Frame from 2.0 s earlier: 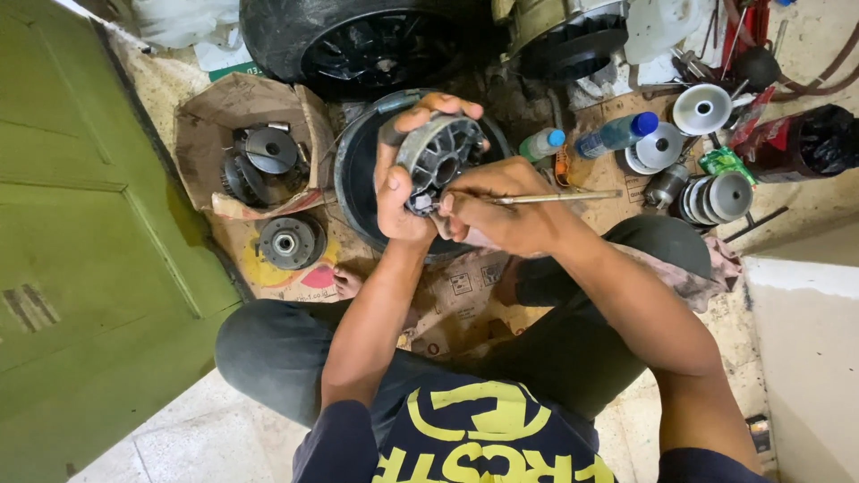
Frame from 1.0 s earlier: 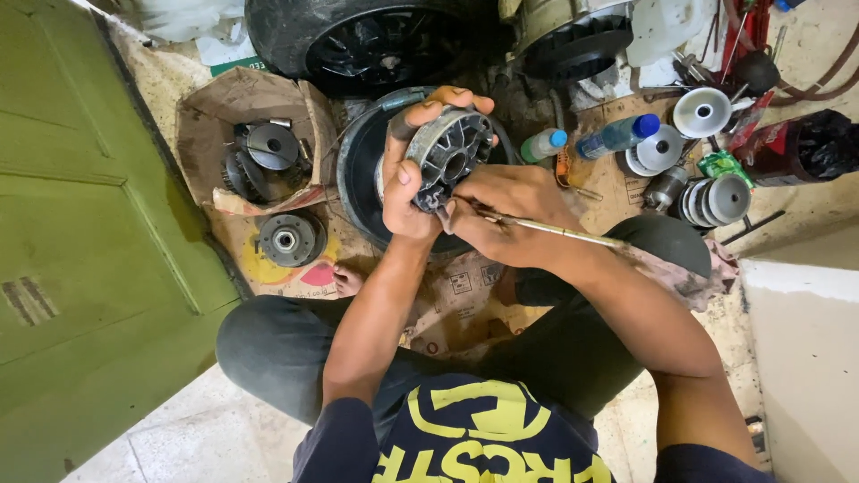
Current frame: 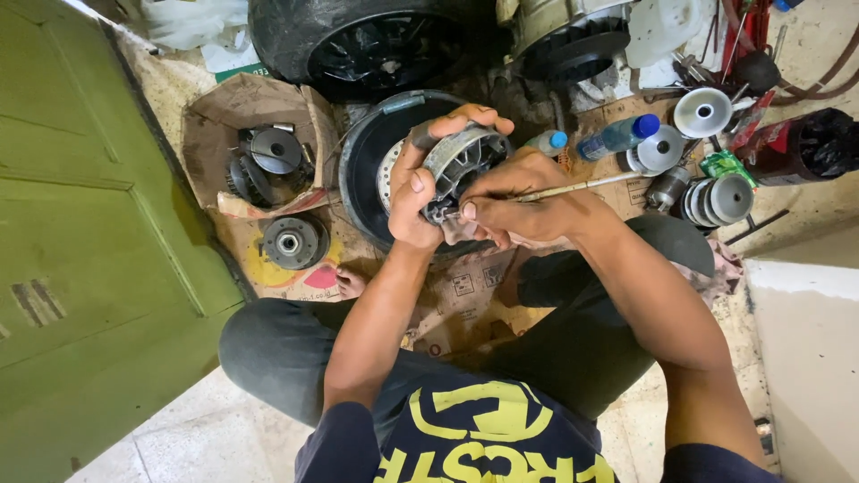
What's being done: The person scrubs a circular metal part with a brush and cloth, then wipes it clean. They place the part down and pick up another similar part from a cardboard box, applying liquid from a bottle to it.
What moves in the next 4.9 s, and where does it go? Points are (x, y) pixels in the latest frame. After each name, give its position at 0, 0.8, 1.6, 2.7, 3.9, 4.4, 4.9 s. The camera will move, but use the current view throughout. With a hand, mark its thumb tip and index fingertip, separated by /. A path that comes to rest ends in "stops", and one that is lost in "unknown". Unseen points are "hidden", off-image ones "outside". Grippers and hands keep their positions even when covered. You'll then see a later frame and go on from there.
round silver variator pulley: (464, 168) (446, 152) (474, 171) (431, 147) (459, 149) (450, 149) (453, 157)
thin long-handled brush: (561, 189) (532, 264) (570, 207) (544, 229) (507, 261) (597, 248) (525, 236)
pink cloth strip: (459, 228) (647, 265) (458, 228) (441, 202) (442, 199) (459, 180) (450, 183)
left hand: (422, 175)/(460, 131) (420, 161)/(433, 111) (447, 158)/(495, 122) (367, 145)/(409, 95) (430, 175)/(449, 108) (431, 176)/(432, 100) (404, 178)/(433, 116)
right hand: (468, 212)/(465, 220) (450, 214)/(456, 202) (473, 217)/(465, 223) (465, 205)/(472, 181) (459, 225)/(453, 189) (510, 199)/(487, 180) (458, 217)/(479, 198)

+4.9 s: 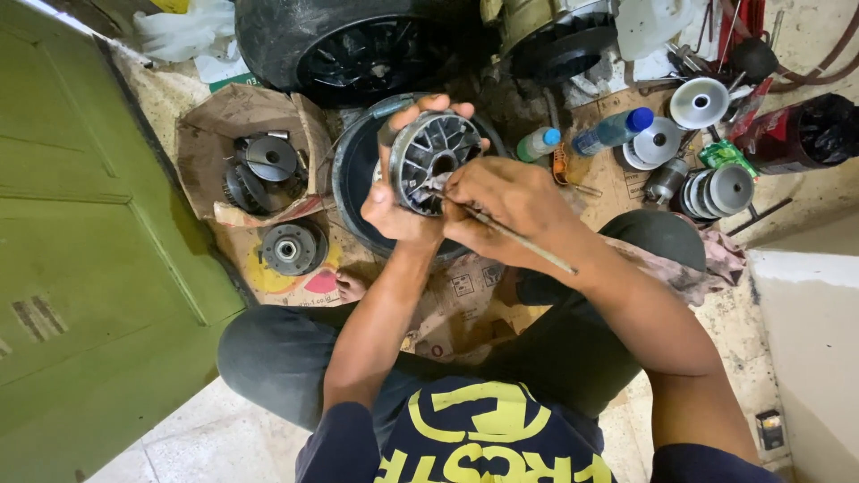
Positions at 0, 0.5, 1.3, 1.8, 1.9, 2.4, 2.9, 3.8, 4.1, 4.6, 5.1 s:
round silver variator pulley: (436, 160) (414, 158) (437, 159) (444, 160) (450, 162) (490, 223) (502, 225) (485, 183) (471, 170) (454, 143) (451, 134)
thin long-handled brush: (513, 236) (492, 260) (519, 284) (538, 228) (551, 202) (655, 140) (530, 166) hidden hidden hidden hidden
pink cloth strip: (435, 185) (548, 217) (635, 266) (658, 271) (675, 275) (530, 205) (535, 233) (565, 140) (492, 182) (462, 159) (461, 160)
left hand: (388, 182)/(414, 120) (373, 175)/(387, 117) (395, 183)/(420, 127) (429, 173)/(440, 123) (432, 179)/(446, 127) (479, 227)/(535, 189) (487, 217)/(539, 189) (455, 141)/(494, 135) (444, 143)/(478, 126) (426, 123)/(453, 100) (425, 133)/(443, 96)
right hand: (445, 219)/(465, 199) (425, 217)/(448, 207) (438, 209)/(462, 211) (451, 201)/(472, 190) (462, 195)/(481, 187) (552, 142)/(573, 146) (534, 177)/(551, 177) (569, 164)/(593, 163) (485, 200)/(499, 181) (470, 191)/(475, 176) (459, 171)/(459, 140)

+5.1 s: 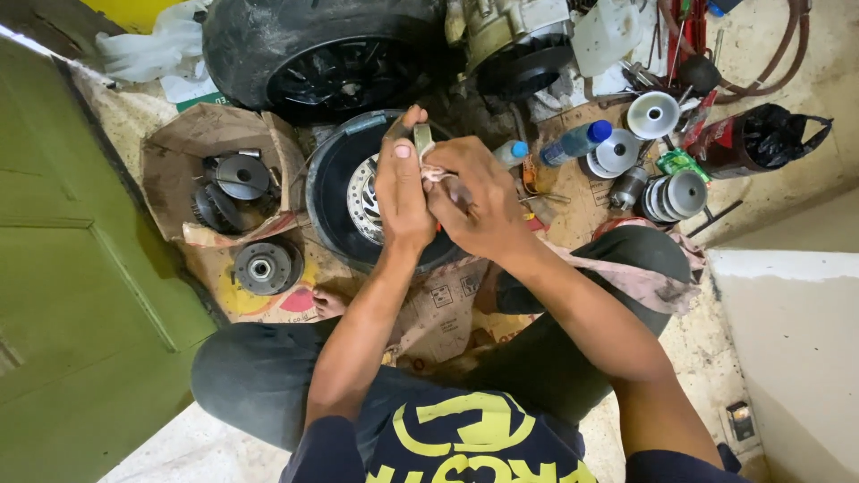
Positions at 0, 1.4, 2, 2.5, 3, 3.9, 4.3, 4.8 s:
round silver variator pulley: (424, 150) (423, 152) (426, 173) (431, 170) (410, 156) (419, 162) (395, 153) (446, 141)
pink cloth strip: (435, 174) (476, 133) (439, 175) (479, 150) (471, 161) (451, 141) (437, 177) (502, 168)
left hand: (399, 150)/(415, 114) (429, 169)/(406, 138) (445, 186)/(438, 158) (438, 183)/(417, 158) (413, 176)/(403, 143) (419, 169)/(401, 106) (392, 156)/(402, 135) (370, 188)/(396, 114)
right hand: (433, 184)/(432, 155) (484, 142)/(480, 131) (444, 186)/(444, 169) (471, 163)/(476, 138) (447, 185)/(463, 140) (468, 170)/(459, 141) (432, 207)/(439, 180) (504, 119)/(489, 105)

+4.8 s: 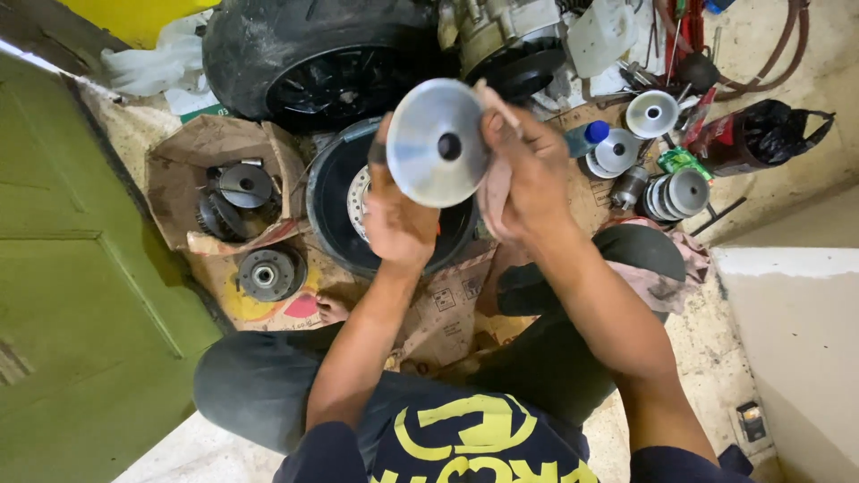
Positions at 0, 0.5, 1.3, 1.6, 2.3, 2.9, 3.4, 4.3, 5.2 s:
round silver variator pulley: (439, 142) (390, 162) (428, 181) (431, 188) (419, 185) (419, 163) (407, 181) (408, 197) (408, 173)
pink cloth strip: (497, 168) (499, 131) (444, 135) (535, 230) (442, 136) (526, 243) (442, 188) (440, 259) (421, 247)
left hand: (364, 190)/(389, 117) (301, 167)/(372, 99) (387, 165)/(430, 127) (411, 205)/(432, 162) (367, 171)/(413, 128) (333, 172)/(404, 121) (352, 177)/(403, 124) (398, 238)/(405, 165) (381, 171)/(409, 134)
right hand: (497, 119)/(482, 105) (527, 80)/(520, 96) (437, 134)/(429, 82) (370, 248)/(364, 127) (422, 150)/(448, 50) (375, 280)/(365, 184) (416, 184)/(436, 155) (437, 221)/(407, 212) (430, 206)/(409, 194)

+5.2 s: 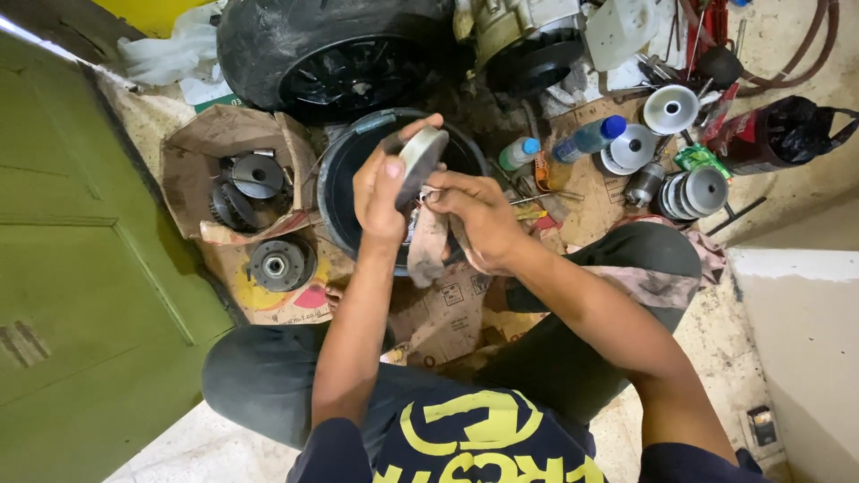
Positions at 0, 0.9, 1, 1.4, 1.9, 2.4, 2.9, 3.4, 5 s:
round silver variator pulley: (419, 166) (412, 168) (415, 171) (424, 179) (436, 196) (440, 195) (420, 190) (469, 208) (673, 100)
pink cloth strip: (429, 241) (417, 234) (428, 241) (464, 235) (479, 228) (473, 242) (521, 249) hidden (516, 249)
left hand: (391, 164)/(420, 128) (389, 153)/(418, 121) (393, 171)/(417, 122) (447, 229)/(419, 120) (474, 245)/(445, 165) (466, 253)/(435, 158) (373, 227)/(423, 122) (446, 216)/(478, 164) unknown
right hand: (440, 200)/(419, 187) (430, 203)/(413, 195) (434, 194)/(417, 187) (465, 188)/(436, 178) (474, 184)/(452, 180) (491, 177)/(486, 188) (497, 234)/(496, 192) (477, 260)/(482, 166) (646, 117)/(712, 77)

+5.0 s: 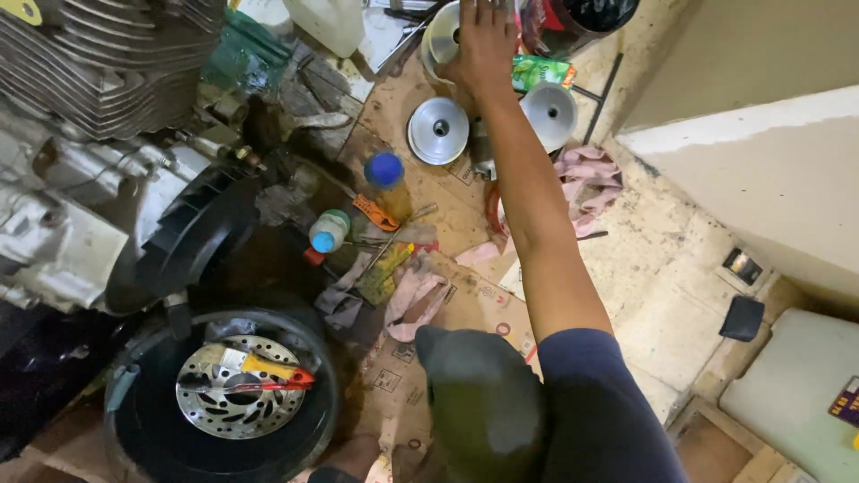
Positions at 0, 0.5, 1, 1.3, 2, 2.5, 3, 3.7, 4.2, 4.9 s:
round silver variator pulley: (447, 38) (437, 38) (389, 63) (385, 74) (358, 152) hidden hidden hidden hidden hidden
dark finned pulley plate: hidden hidden hidden hidden hidden outside (146, 450) (160, 453) (137, 462) (137, 462)
right hand: (438, 68)/outside (425, 63)/outside (383, 104)/(382, 19) (380, 109)/(382, 29) (471, 233)/(455, 208) (455, 354)/(452, 301) (346, 398)/(337, 356) (317, 378)/(316, 339) (315, 363)/(321, 322) (318, 365)/(310, 332)

